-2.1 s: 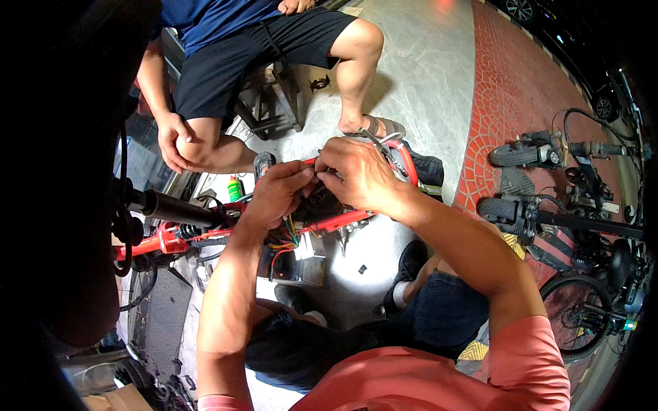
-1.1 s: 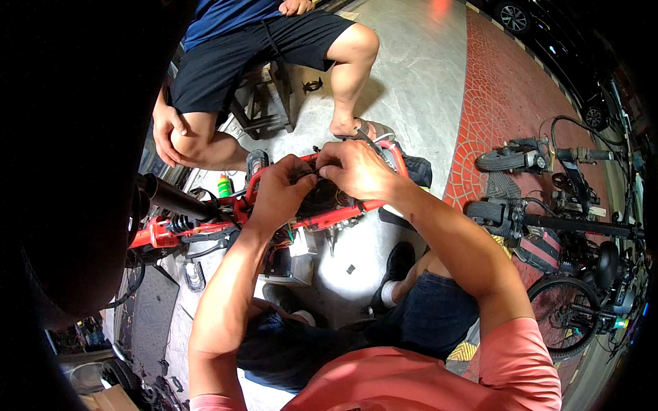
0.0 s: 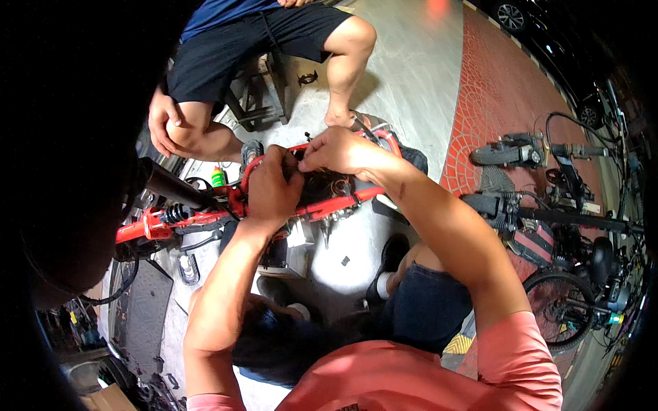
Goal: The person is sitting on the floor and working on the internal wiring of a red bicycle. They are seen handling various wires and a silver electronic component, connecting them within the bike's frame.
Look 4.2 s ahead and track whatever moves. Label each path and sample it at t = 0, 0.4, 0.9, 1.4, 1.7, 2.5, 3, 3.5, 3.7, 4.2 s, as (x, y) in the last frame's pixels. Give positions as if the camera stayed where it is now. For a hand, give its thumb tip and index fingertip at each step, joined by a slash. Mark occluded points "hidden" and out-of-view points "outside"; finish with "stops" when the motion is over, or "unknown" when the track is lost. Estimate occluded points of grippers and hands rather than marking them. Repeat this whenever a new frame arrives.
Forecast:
silver ribbed controller box: hidden (367, 164) (367, 164) (367, 164) (367, 164) (367, 164) (333, 164) (337, 169) (336, 165) (345, 167)
bundle of multicolored wires: (317, 185) (292, 202) (312, 166) (302, 175) (300, 178) (301, 179) (282, 184) (287, 183) (277, 188) (280, 189)
left hand: (297, 168)/(288, 160) (282, 175)/(276, 166) (247, 172)/(259, 167) (259, 191)/(261, 193) (256, 199)/(259, 197) (277, 208)/(270, 200) (247, 179)/(248, 173) (252, 183)/(247, 181) (242, 186)/(237, 185) (241, 185)/(237, 183)
right hand: (302, 166)/(306, 166) (290, 166)/(294, 162) (263, 211)/(268, 200) (268, 230)/(272, 222) (271, 236)/(276, 228) (344, 124)/(343, 117) (350, 178)/(343, 145) (358, 187)/(363, 148) (346, 176)/(360, 138) (370, 156)/(359, 145)

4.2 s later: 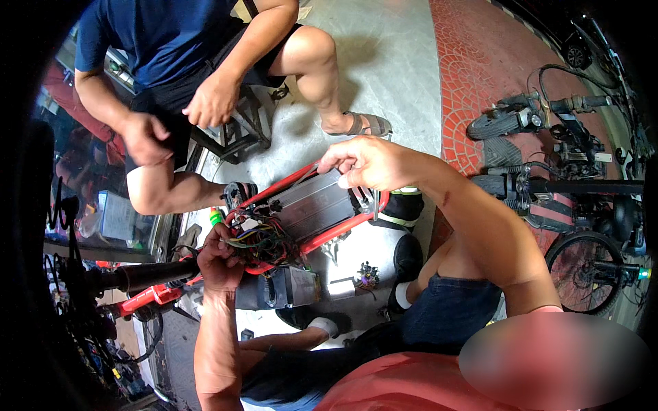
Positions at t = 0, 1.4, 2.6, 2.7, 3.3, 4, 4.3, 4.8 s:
silver ribbed controller box: (315, 206) (318, 160) (328, 171) (329, 171) (330, 172) (318, 171) stops
bundle of multicolored wires: (261, 238) (294, 229) (298, 238) (298, 237) (297, 237) (299, 232) stops
left hand: (223, 245)/(219, 242) (303, 137)/(286, 165) (310, 208)/(311, 173) (310, 209)/(310, 173) (300, 209)/(307, 177) (294, 202)/(304, 176) stops
right hand: (340, 184)/(327, 173) (302, 108)/(298, 100) (306, 120)/(306, 117) (306, 121)/(307, 118) (309, 123)/(310, 121) (319, 188)/(328, 121) (314, 191)/(324, 122) (316, 186)/(323, 116)

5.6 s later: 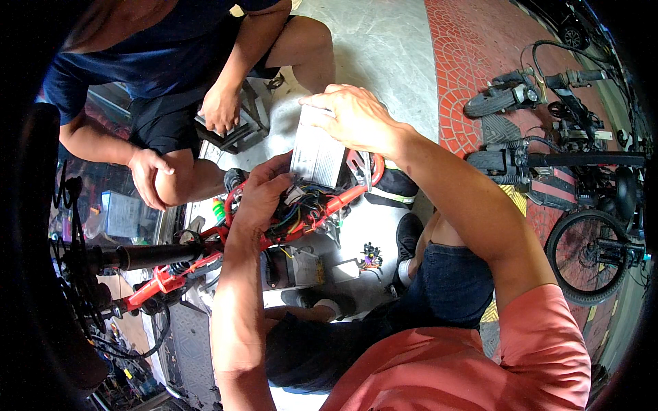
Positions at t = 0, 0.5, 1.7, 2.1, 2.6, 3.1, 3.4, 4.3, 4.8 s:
silver ribbed controller box: (318, 149) (324, 146) (322, 146) (325, 144) (324, 141) (324, 140) (324, 140) (326, 137) (324, 149)
bundle of multicolored wires: (299, 211) (301, 210) (299, 210) (300, 208) (294, 210) (287, 216) (284, 218) (294, 213) (300, 211)
right hand: (312, 117)/(307, 107) (331, 79)/(342, 77) (393, 78)/(403, 78) (386, 72)/(392, 71) (314, 249)/(333, 212) (301, 248)/(334, 212) (300, 254)/(321, 218) (268, 210)/(299, 192) (343, 89)/(352, 97)

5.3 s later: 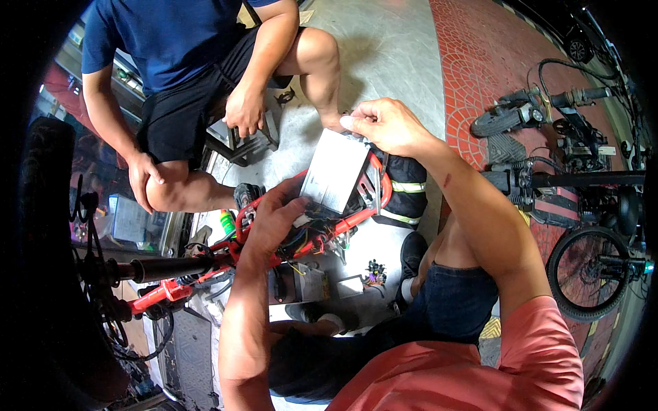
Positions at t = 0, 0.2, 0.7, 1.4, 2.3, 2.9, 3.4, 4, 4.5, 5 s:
silver ribbed controller box: (335, 171) (335, 169) (335, 170) (335, 171) (335, 170) (333, 171) (334, 168) (329, 173) (304, 215) (299, 188)
bundle of multicolored wires: (308, 230) (309, 228) (309, 229) (308, 230) (309, 229) (309, 229) (308, 226) (297, 222) (292, 227) (280, 231)
left hand: (306, 201)/(310, 178) (304, 202)/(310, 177) (305, 201)/(309, 176) (303, 202)/(309, 178) (305, 202)/(309, 177) (307, 202)/(309, 177) (298, 194)/(304, 180) (271, 191)/(270, 184) (263, 235)/(261, 221) (271, 251)/(274, 237)
right hand: (346, 123)/(355, 126) (345, 126)/(354, 126) (346, 126)/(354, 124) (344, 128)/(352, 127) (347, 126)/(354, 125) (344, 128)/(351, 128) (347, 126)/(357, 125) (331, 119)/(343, 113) (298, 175)/(311, 162) (291, 220)/(299, 206)

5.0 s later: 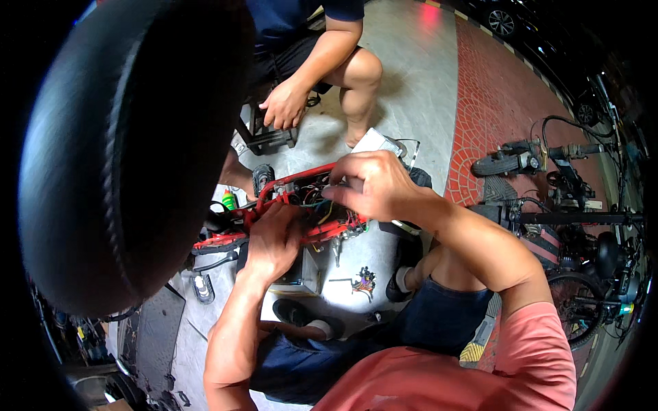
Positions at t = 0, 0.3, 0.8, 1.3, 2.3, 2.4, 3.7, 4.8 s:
bundle of multicolored wires: (314, 204) (313, 200) (296, 202) (303, 207) (308, 208) (308, 208) (308, 202) (313, 206)
left hand: (294, 224)/(300, 212) (303, 231)/(310, 215) (293, 215)/(295, 209) (290, 220)/(293, 215) (299, 209)/(306, 206) (298, 210)/(304, 206) (307, 223)/(298, 215) (305, 210)/(305, 207)
right hand: (333, 192)/(342, 183) (336, 221)/(332, 209) (314, 214)/(314, 204) (312, 205)/(314, 197) (321, 206)/(320, 198) (321, 206)/(319, 198) (316, 207)/(318, 203) (318, 201)/(316, 195)

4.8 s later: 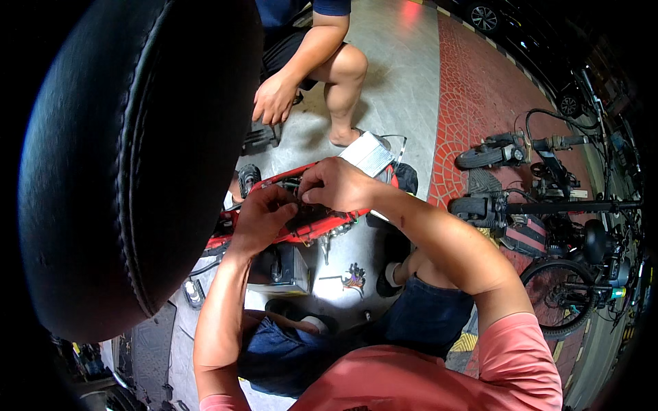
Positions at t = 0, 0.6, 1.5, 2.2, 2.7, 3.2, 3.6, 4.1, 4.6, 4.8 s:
left hand: (294, 209)/(295, 205) (298, 200)/(291, 191) (290, 207)/(289, 202) (280, 198)/(279, 191) (342, 286)/(353, 279) (338, 280)/(354, 274) (340, 274)/(347, 266) (301, 210)/(300, 204) (306, 224)/(311, 217) (333, 252)/(341, 241)
right hand: (307, 199)/(305, 194) (306, 197)/(305, 190) (313, 209)/(308, 202) (311, 211)/(312, 203) (316, 199)/(313, 192) (322, 207)/(316, 199) (322, 207)/(316, 198) (318, 205)/(314, 197) (316, 200)/(316, 193) (314, 194)/(312, 188)

